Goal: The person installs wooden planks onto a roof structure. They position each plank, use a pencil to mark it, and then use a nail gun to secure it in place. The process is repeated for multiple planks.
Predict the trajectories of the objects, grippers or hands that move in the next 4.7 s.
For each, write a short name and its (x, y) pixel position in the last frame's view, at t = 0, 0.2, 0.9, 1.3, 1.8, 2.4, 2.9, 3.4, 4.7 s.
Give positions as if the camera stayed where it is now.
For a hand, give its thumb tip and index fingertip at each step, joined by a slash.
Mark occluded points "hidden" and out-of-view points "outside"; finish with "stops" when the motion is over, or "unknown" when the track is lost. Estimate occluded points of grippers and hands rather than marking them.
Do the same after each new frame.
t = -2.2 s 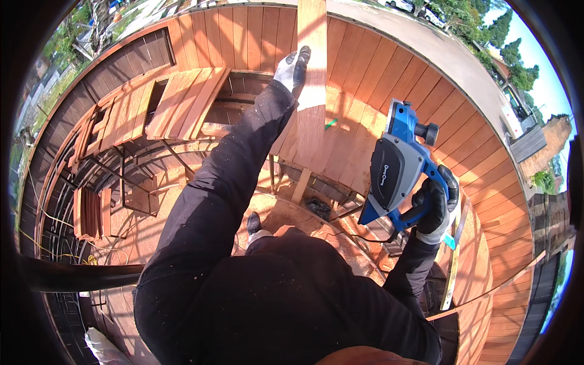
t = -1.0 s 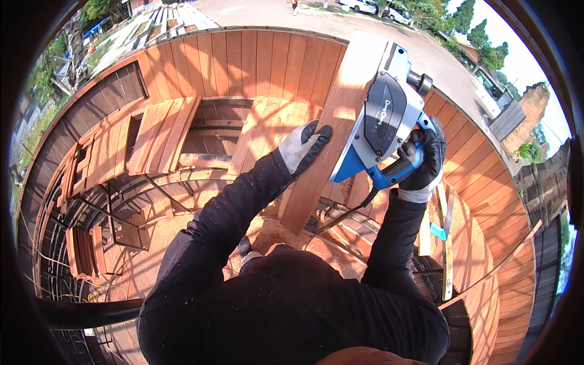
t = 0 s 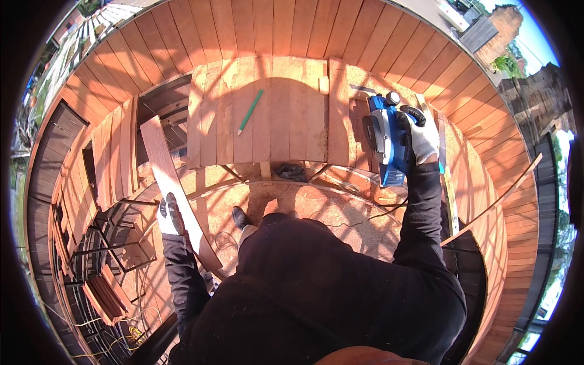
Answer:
blue electric planer: (387, 139) (383, 134) (389, 131) (379, 117) (386, 127) stops
reddish wooden plank: (177, 201) (173, 198) (167, 129) (188, 125) (192, 124) (188, 121) (188, 118) (182, 120) (182, 120)
left hand: (168, 194)/(175, 202) (164, 194)/(169, 200) (168, 121)/(171, 129) (190, 117)/(192, 124) (197, 117)/(200, 123) (194, 123)/(199, 132) (194, 126)/(198, 133) (177, 134)/(175, 130) (146, 215)/(148, 215)
right hand: (401, 115)/(402, 109) (391, 109)/(393, 105) (400, 110)/(413, 99) (349, 110)/(371, 93) (273, 141)/(284, 120) (273, 140)/(282, 122) (271, 141)/(280, 123) (281, 136)/(289, 120) (179, 176)/(177, 173)

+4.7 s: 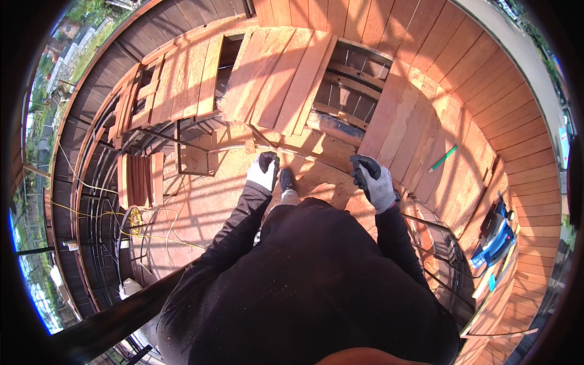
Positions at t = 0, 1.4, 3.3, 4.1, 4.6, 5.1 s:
reddish wooden plank: (303, 82) (289, 88) (364, 111) (365, 109) (366, 107) (350, 98)
left hand: (276, 159)/(275, 158) (283, 72)/(300, 81) (369, 99)/(362, 105) (371, 96)/(364, 104) (372, 96)/(365, 103) (354, 90)/(348, 94)
right hand: (362, 165)/(358, 158) (298, 157)/(309, 146) (366, 235)/(367, 235) (376, 223)/(374, 226) (375, 218)/(373, 218) (354, 186)/(358, 170)

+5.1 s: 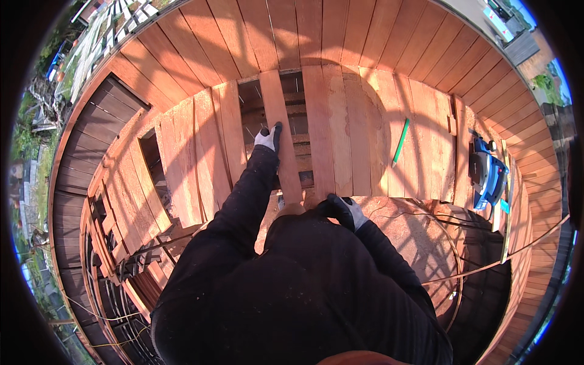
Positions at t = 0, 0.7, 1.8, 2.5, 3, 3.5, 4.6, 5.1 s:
reddish wooden plank: (279, 135) (274, 119) stops
left hand: (279, 124)/(276, 129) (315, 110)/(311, 120) (314, 111)/(308, 121) (339, 130)/(336, 106) (338, 133)/(334, 108) (339, 131)/(333, 106) (362, 113)/(355, 89) (361, 118)/(353, 98)
right hand: (328, 217)/(324, 200) (324, 216)/(321, 205) (326, 208)/(322, 201) (335, 207)/(336, 193) (334, 209)/(335, 196) (348, 208)/(353, 191) (361, 211)/(360, 210) (349, 48)/(344, 57)

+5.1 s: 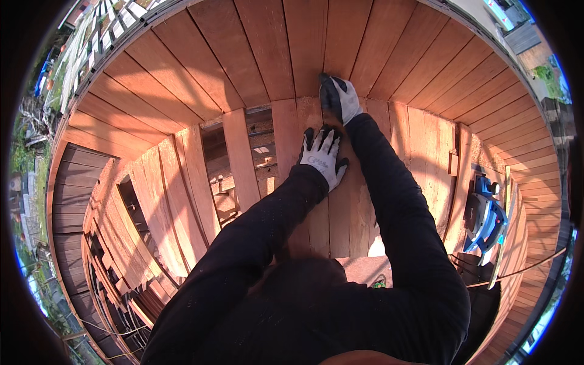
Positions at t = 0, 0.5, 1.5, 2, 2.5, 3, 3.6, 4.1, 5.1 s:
reddish wooden plank: (242, 169) (242, 169) (269, 173) (275, 175) (277, 172) (277, 172) (274, 183) stops
left hand: (344, 162)/(335, 134) (341, 159)/(335, 128) (270, 169)/(268, 170) (276, 166)/(276, 167) (271, 165)/(274, 172) (271, 161)/(275, 165) (245, 175)/(253, 170) (253, 172)/(270, 174) (273, 201)/(278, 196)
right hand: (327, 76)/(321, 88) (319, 129)/(321, 119) (326, 268)/(325, 262) (336, 267)/(337, 261) (339, 262)/(339, 259) (343, 258)/(343, 256) (363, 264)/(360, 266) (346, 259)/(344, 263) (329, 184)/(337, 161)

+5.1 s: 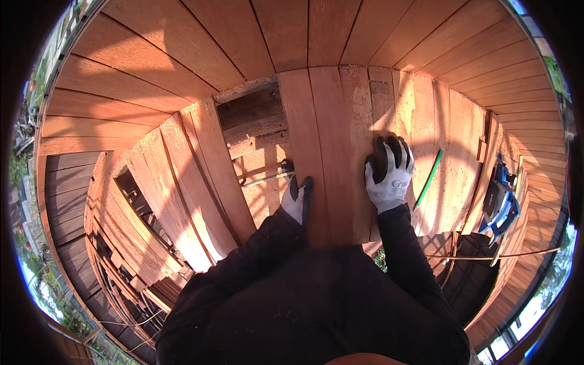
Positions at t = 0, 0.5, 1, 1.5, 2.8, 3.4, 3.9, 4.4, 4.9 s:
reddish wooden plank: (305, 157) (302, 158) (306, 165) (301, 157) (308, 167) (306, 160) (305, 165) (309, 177) (309, 177)
left hand: (307, 180)/(310, 172) (305, 176)/(310, 170) (293, 158)/(300, 157) (283, 145)/(291, 137) (315, 180)/(278, 159) (319, 184)/(281, 162) (319, 183)/(280, 162) (238, 212)/(208, 207) (235, 202)/(199, 192)
right hand: (370, 164)/(384, 141) (368, 160)/(382, 139) (377, 156)/(388, 140) (408, 231)/(415, 223) (358, 219)/(357, 200) (400, 90)/(405, 69) (369, 142)/(385, 114) (355, 193)/(360, 167) (373, 162)/(385, 140)

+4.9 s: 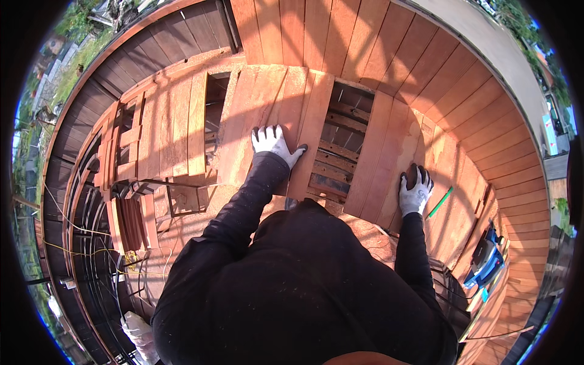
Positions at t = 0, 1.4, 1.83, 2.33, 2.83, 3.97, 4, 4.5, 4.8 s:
darker reddish wooden plank: (286, 123) (344, 146) (342, 141) (338, 128) (350, 146) stops
left hand: (300, 148)/(280, 123) (343, 145)/(335, 143) (340, 141)/(332, 132) (335, 135)/(333, 132) (347, 145)/(346, 146) (351, 147)/(346, 151) (351, 149)/(345, 152) (351, 150)/(348, 147) (354, 150)/(348, 148)
right hand: (404, 177)/(417, 164) (404, 178)/(417, 167) (404, 178)/(417, 167) (403, 177)/(417, 168) (404, 177)/(417, 166) (403, 177)/(416, 168) (402, 178)/(416, 169) (373, 167)/(389, 150) (369, 157)/(387, 143)

